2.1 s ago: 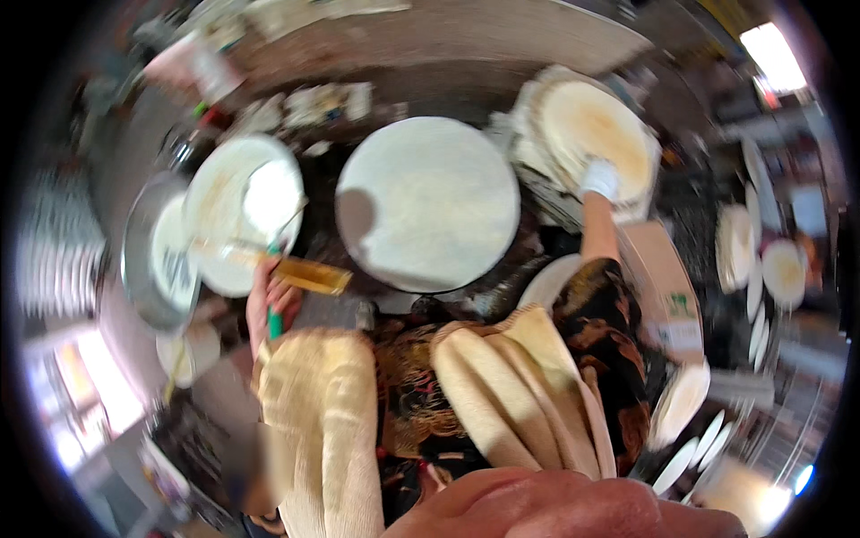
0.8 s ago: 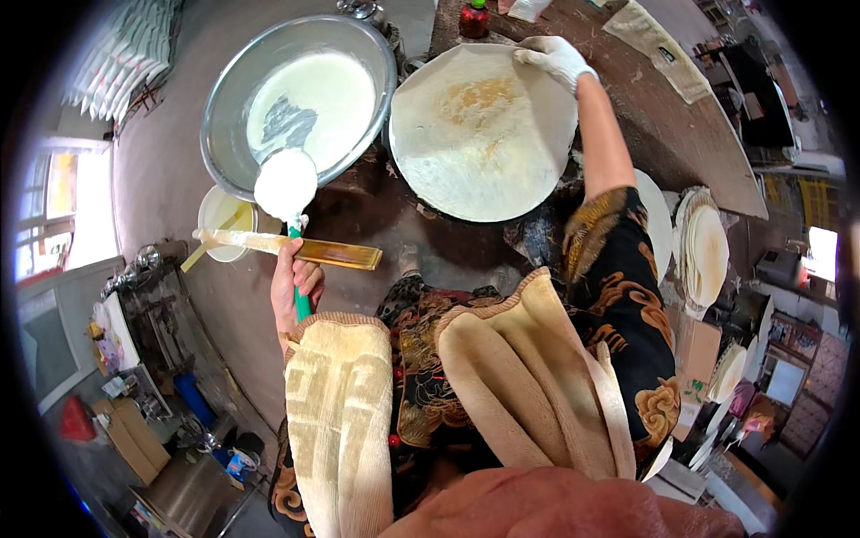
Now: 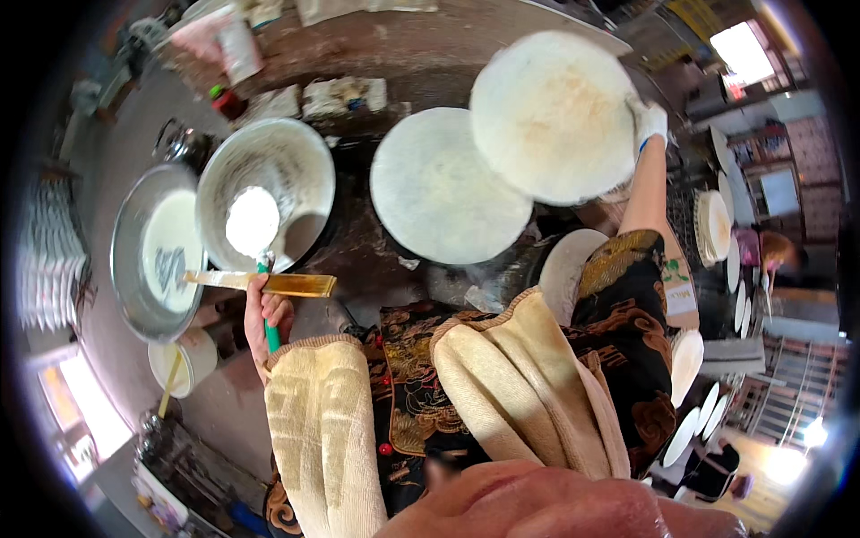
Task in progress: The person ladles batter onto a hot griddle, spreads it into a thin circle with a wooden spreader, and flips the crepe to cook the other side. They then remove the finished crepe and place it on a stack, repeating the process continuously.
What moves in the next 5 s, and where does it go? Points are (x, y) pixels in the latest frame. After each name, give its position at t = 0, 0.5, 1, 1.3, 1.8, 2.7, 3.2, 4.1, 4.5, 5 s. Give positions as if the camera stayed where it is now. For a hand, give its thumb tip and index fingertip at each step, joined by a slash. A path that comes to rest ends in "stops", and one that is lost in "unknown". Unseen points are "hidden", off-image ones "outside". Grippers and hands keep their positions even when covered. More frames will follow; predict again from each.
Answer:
metal ladle with green handle: (261, 253) (296, 215) (299, 220) (299, 223) (300, 171) (279, 139) (258, 149) (224, 191) (219, 221) (230, 252)
long flat wooden spreader: (261, 282) (287, 248) (291, 252) (296, 248) (332, 170) (310, 173) (290, 177) (276, 189) (281, 178) (270, 187)
large thin cooked crepe: (555, 118) (621, 117) (586, 131) stops
left hand: (258, 275)/(258, 292) (289, 241)/(292, 252) (292, 243)/(291, 259) (297, 238)/(289, 267) (310, 173)/(308, 186) (263, 162)/(273, 138) (246, 173)/(251, 148) (223, 222)/(216, 196) (226, 249)/(212, 229) (242, 279)/(224, 261)
right hand: (629, 93)/(633, 95) (614, 140)/(615, 131) (575, 148)/(577, 143) (556, 144)/(569, 127) (337, 201)/(341, 193) (304, 225)/(312, 215) (293, 234)/(302, 223) (307, 228)/(312, 221) (320, 187)/(323, 181) (314, 186)/(317, 187)

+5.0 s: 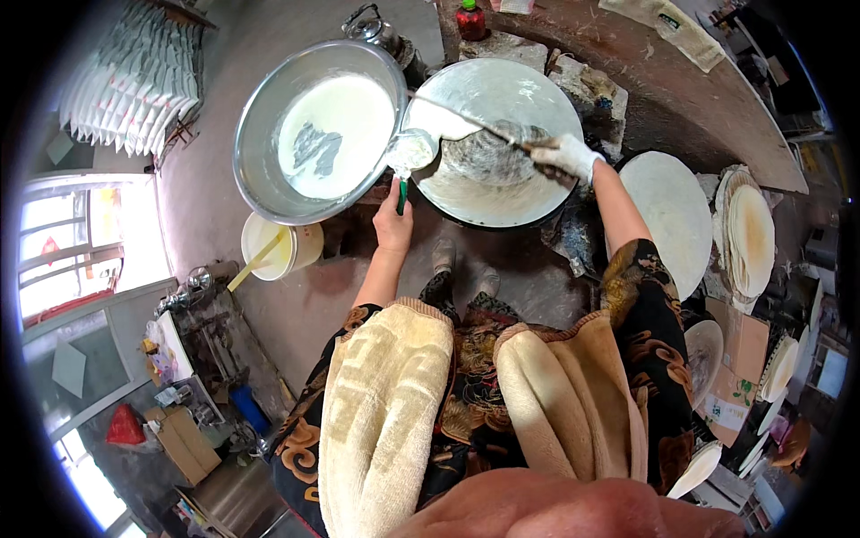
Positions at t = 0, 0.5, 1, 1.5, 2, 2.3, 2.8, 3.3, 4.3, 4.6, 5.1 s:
metal ladle with green handle: (406, 169) (417, 210) (383, 206) (295, 251) (296, 255) (287, 254) (263, 279) (281, 270) (343, 229) (356, 227) (371, 218)
long flat wooden spreader: (484, 128) (456, 136) (493, 156) (505, 153) (547, 188) (464, 204) (518, 178) (531, 169) (549, 150) (555, 156) (562, 116)
left hand: (407, 202)/(396, 175) (418, 242)/(408, 218) (396, 236)/(372, 213) (312, 251)/(307, 254) (300, 255)/(307, 264) (289, 252)/(296, 265) (270, 284)/(278, 298) (285, 282)/(293, 297) (339, 249)/(348, 250) (353, 250)/(357, 256) (367, 244)/(377, 245)
right hand: (536, 154)/(533, 154) (524, 147)/(524, 145) (563, 155)/(557, 153) (591, 139)/(577, 128) (633, 200)/(626, 187) (492, 276)/(490, 266) (526, 234)/(534, 227) (552, 228)/(559, 223) (569, 205)/(576, 204) (582, 210)/(589, 208) (581, 170)/(587, 166)

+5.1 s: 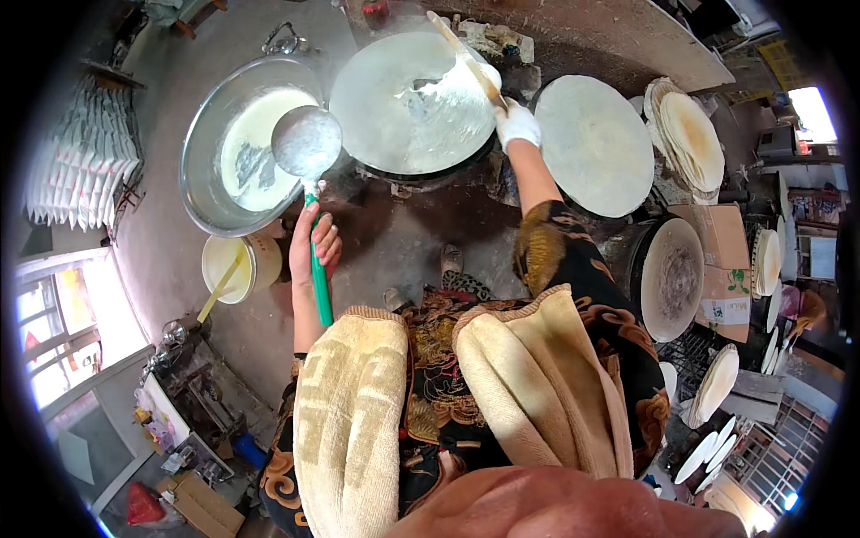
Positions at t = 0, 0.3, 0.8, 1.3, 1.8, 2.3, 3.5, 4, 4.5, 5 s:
metal ladle with green handle: (309, 180) (329, 190) (345, 195) (357, 140) (392, 112) (365, 115) (274, 344) (298, 348) (312, 353) (311, 352)
long flat wooden spreader: (470, 65) (481, 106) (440, 97) (439, 111) (436, 117) (408, 163) (274, 360) (299, 364) (314, 368) (309, 368)
left hand: (310, 207)/(320, 204) (329, 211)/(333, 213) (347, 211)/(351, 212) (356, 141)/(359, 156) (400, 117)/(403, 119) (367, 117)/(376, 125) (286, 351)/(290, 360) (312, 357)/(315, 369) (326, 362)/(328, 370) (326, 361)/(328, 369)
right hand: (500, 106)/(506, 104) (476, 146)/(478, 138) (464, 147)/(461, 140) (491, 153)/(487, 144) (456, 157)/(454, 151) (429, 198)/(430, 186) (363, 156)/(362, 152) (425, 180)/(430, 186) (420, 171)/(426, 176) (419, 175)/(432, 174)

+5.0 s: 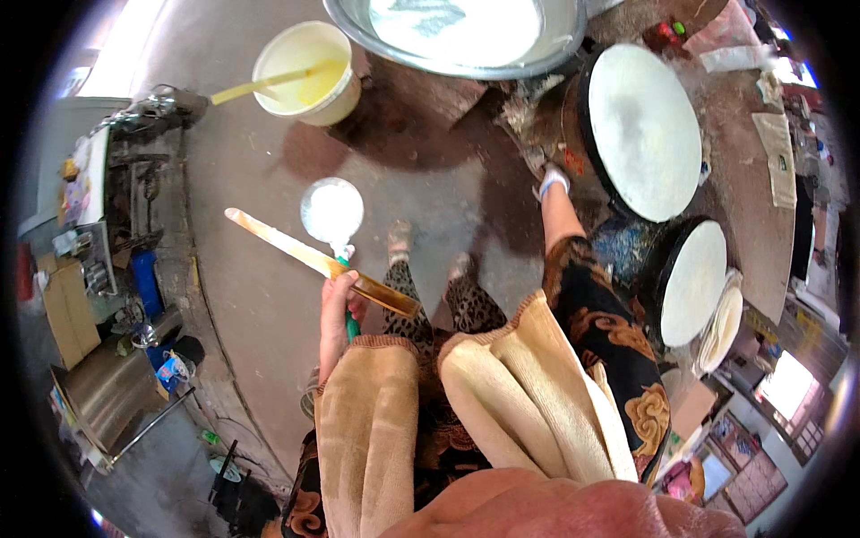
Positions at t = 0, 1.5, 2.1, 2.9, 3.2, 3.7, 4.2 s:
metal ladle with green handle: (340, 246) outside outside hidden outside hidden outside
long flat wooden spreader: (321, 262) (486, 20) (480, 7) hidden outside outside (565, 17)
left hand: (352, 271)/(346, 280) outside outside unknown
right hand: (547, 162)/(552, 171) (500, 47)/(498, 56) (492, 31)/(492, 35) unknown

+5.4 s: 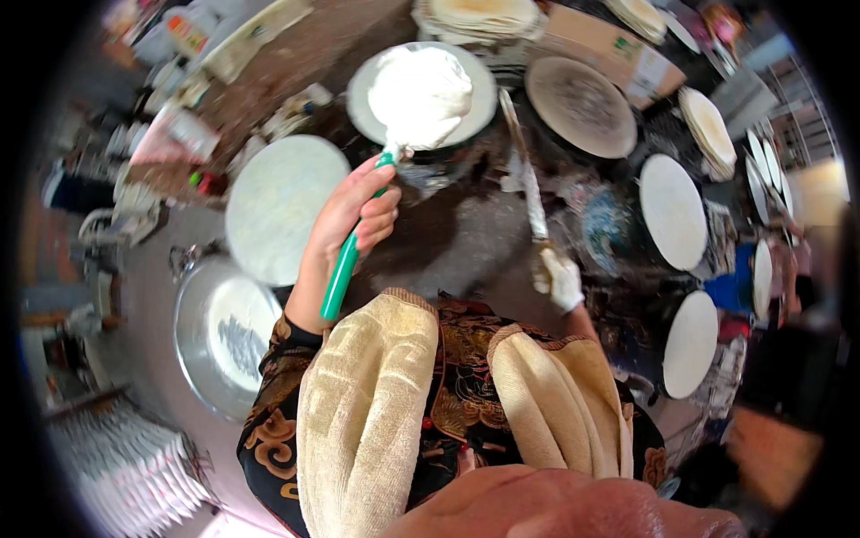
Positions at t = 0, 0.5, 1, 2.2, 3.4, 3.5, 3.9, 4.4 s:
metal ladle with green handle: (398, 145) (583, 124) (612, 111) (562, 67) (527, 90) (519, 95) (516, 115) (552, 148)
long flat wooden spreader: (528, 182) (599, 159) (616, 162) (611, 124) (576, 101) (578, 96) (566, 102) (571, 107)
left hand: (389, 168)/(397, 165) (582, 126)/(587, 131) (611, 113)/(610, 116) (542, 72)/(559, 63) (519, 110)/(520, 89) (512, 115)/(512, 93) (513, 135)/(510, 114) (539, 160)/(543, 140)
right hand: (548, 252)/(539, 253) (593, 207)/(579, 201) (598, 186)/(599, 190) (608, 144)/(606, 148) (600, 130)/(594, 133) (612, 126)/(606, 127) (612, 129)/(607, 133) (623, 119)/(615, 124)

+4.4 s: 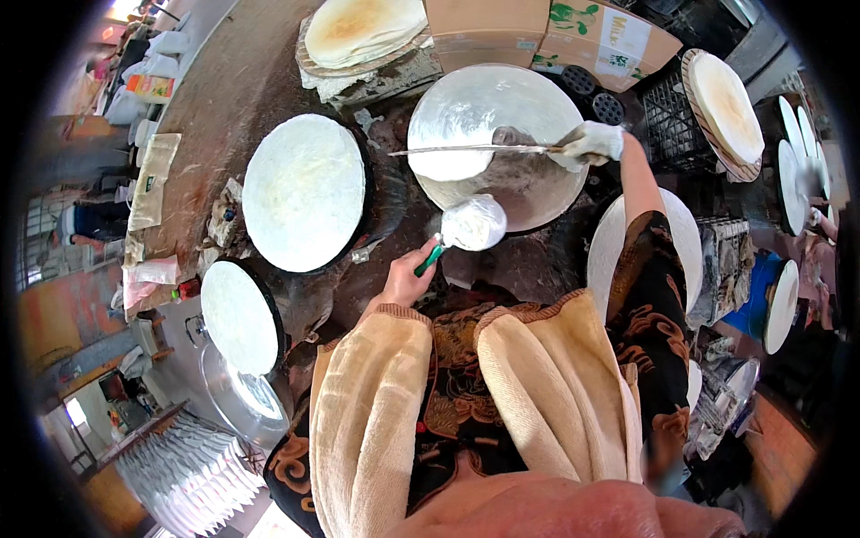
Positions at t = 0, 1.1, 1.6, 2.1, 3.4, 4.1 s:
metal ladle with green handle: (449, 238) (235, 222) (225, 240) (217, 246) (306, 204) (361, 213)
long flat wooden spreader: (486, 148) (549, 197) (441, 175) (503, 189) (550, 165) (575, 178)
left hand: (432, 260)/(432, 234) (241, 236)/(256, 246) (231, 248)/(244, 271) (232, 262)/(240, 270) (308, 235)/(324, 202) (358, 241)/(374, 220)
right hand: (568, 152)/(561, 153) (619, 233)/(613, 225) (443, 238)/(453, 231) (489, 245)/(494, 240) (570, 230)/(578, 228) (537, 221)/(547, 211)

